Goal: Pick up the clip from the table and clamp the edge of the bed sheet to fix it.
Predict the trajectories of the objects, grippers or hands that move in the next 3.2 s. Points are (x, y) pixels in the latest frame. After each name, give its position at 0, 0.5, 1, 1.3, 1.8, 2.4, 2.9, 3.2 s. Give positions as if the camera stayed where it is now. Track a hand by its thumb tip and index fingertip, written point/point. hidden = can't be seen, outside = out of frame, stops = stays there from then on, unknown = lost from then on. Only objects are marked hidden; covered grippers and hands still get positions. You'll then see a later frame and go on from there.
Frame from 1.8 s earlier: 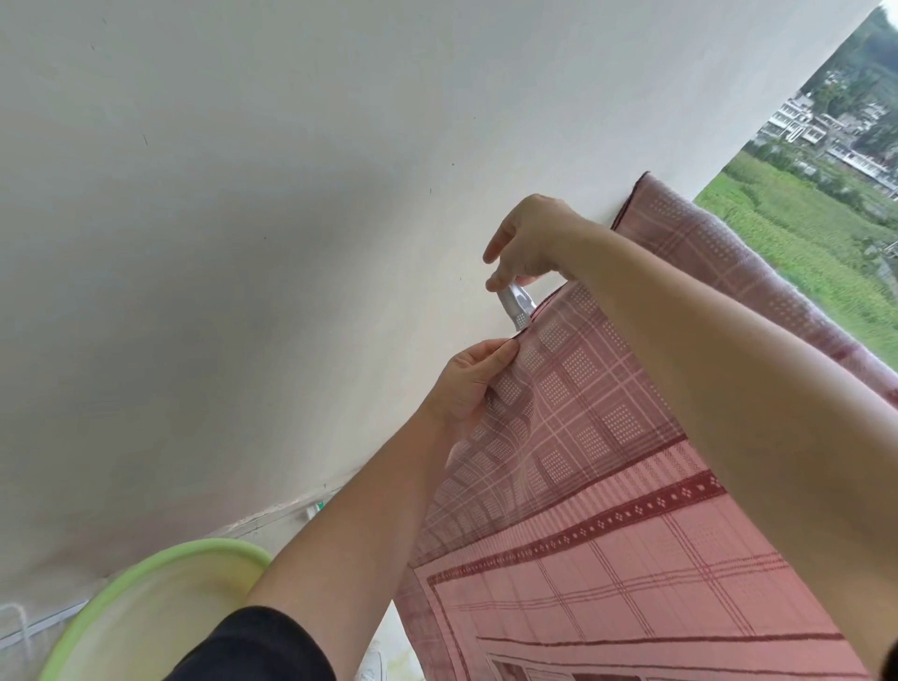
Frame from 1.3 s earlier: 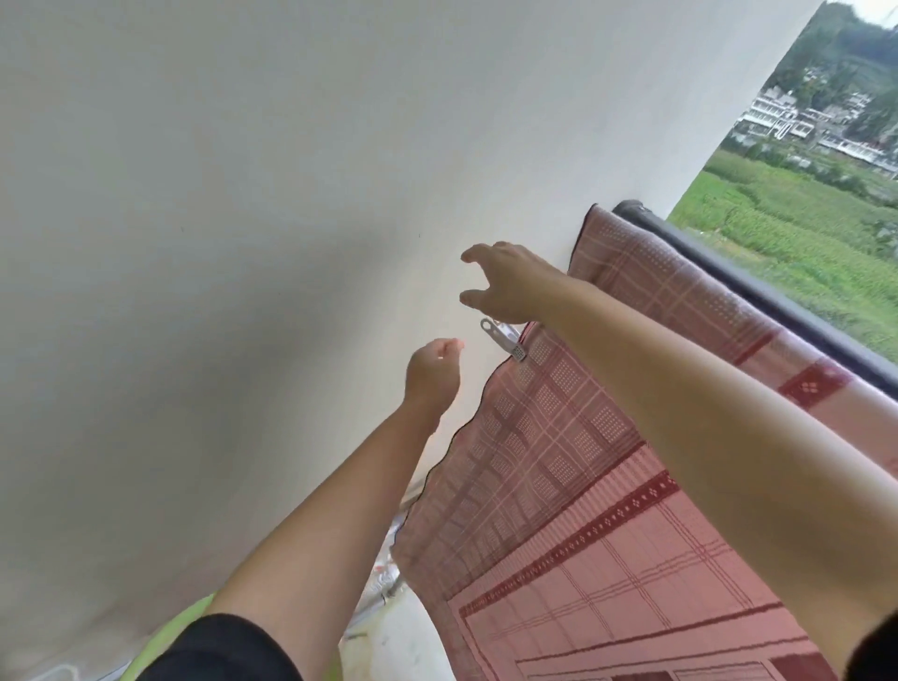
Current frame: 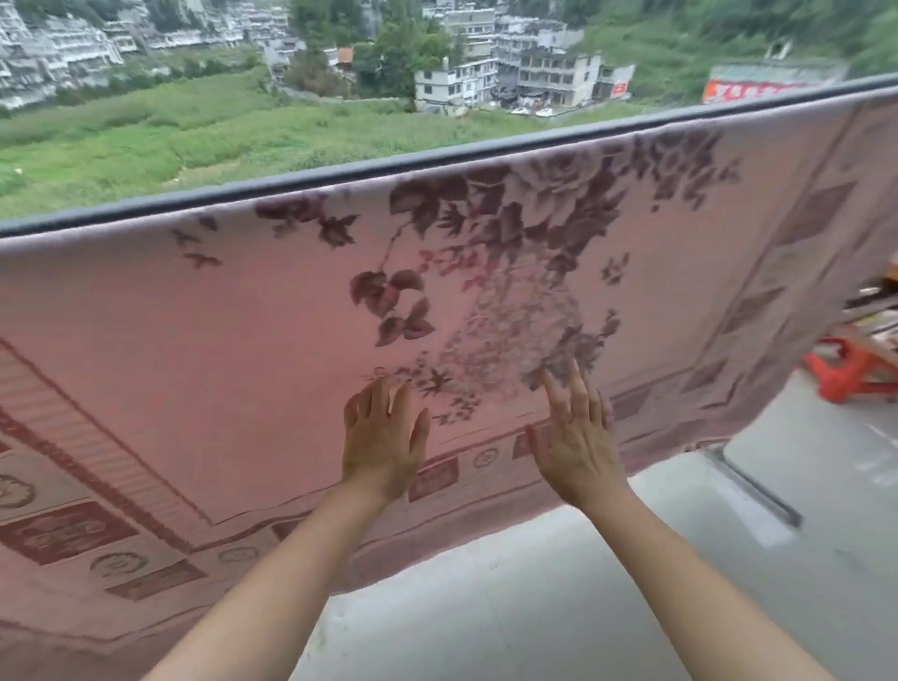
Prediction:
silver metal clip: hidden outside outside outside outside outside outside (678, 301)
left hand: (423, 410)/(408, 388) (634, 332)/(631, 309) (762, 294)/(768, 270) (802, 292)/(805, 268) (771, 246)/(765, 232) (708, 239)/(707, 225) (646, 326)/(637, 316) (627, 353)/(617, 348)
right hand: (531, 429)/(551, 372) (721, 403)/(769, 367) (842, 365)/outside (876, 351)/outside (829, 296)/(874, 280) (753, 261)/(777, 252) (684, 334)/(689, 323) (669, 357)/(667, 354)

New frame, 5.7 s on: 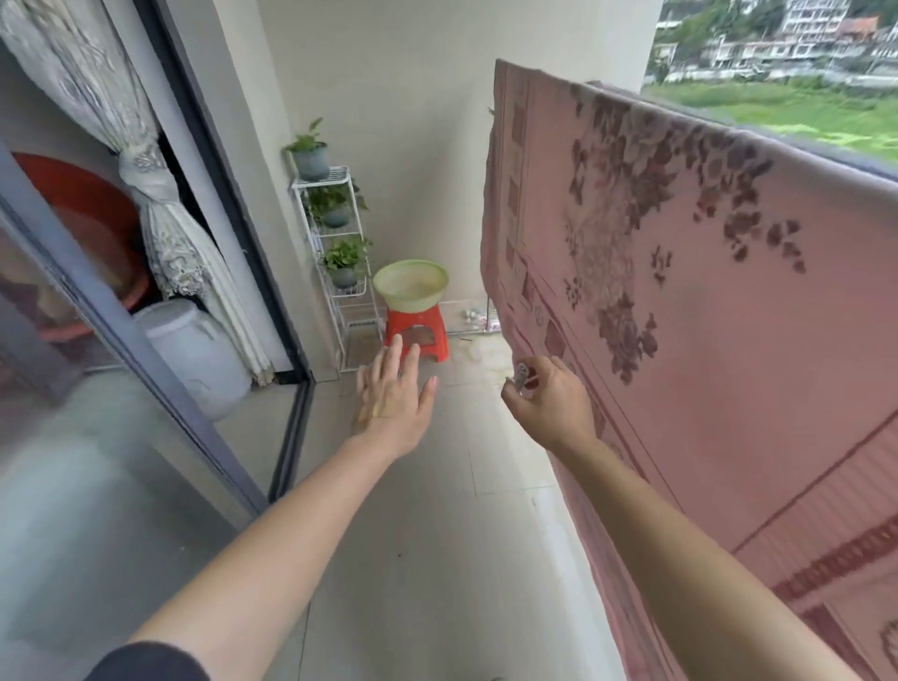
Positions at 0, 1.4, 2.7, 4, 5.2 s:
silver metal clip: (522, 376) (473, 158) (484, 154) (483, 146) (489, 162)
left hand: (430, 375)/(413, 346) (443, 167)/(433, 157) (493, 165)/(500, 166) (490, 177)/(490, 178) (490, 179)/(492, 178)
right hand: (511, 383)/(516, 369) (471, 155)/(474, 157) (484, 151)/(490, 150) (478, 142)/(484, 143) (484, 159)/(489, 159)

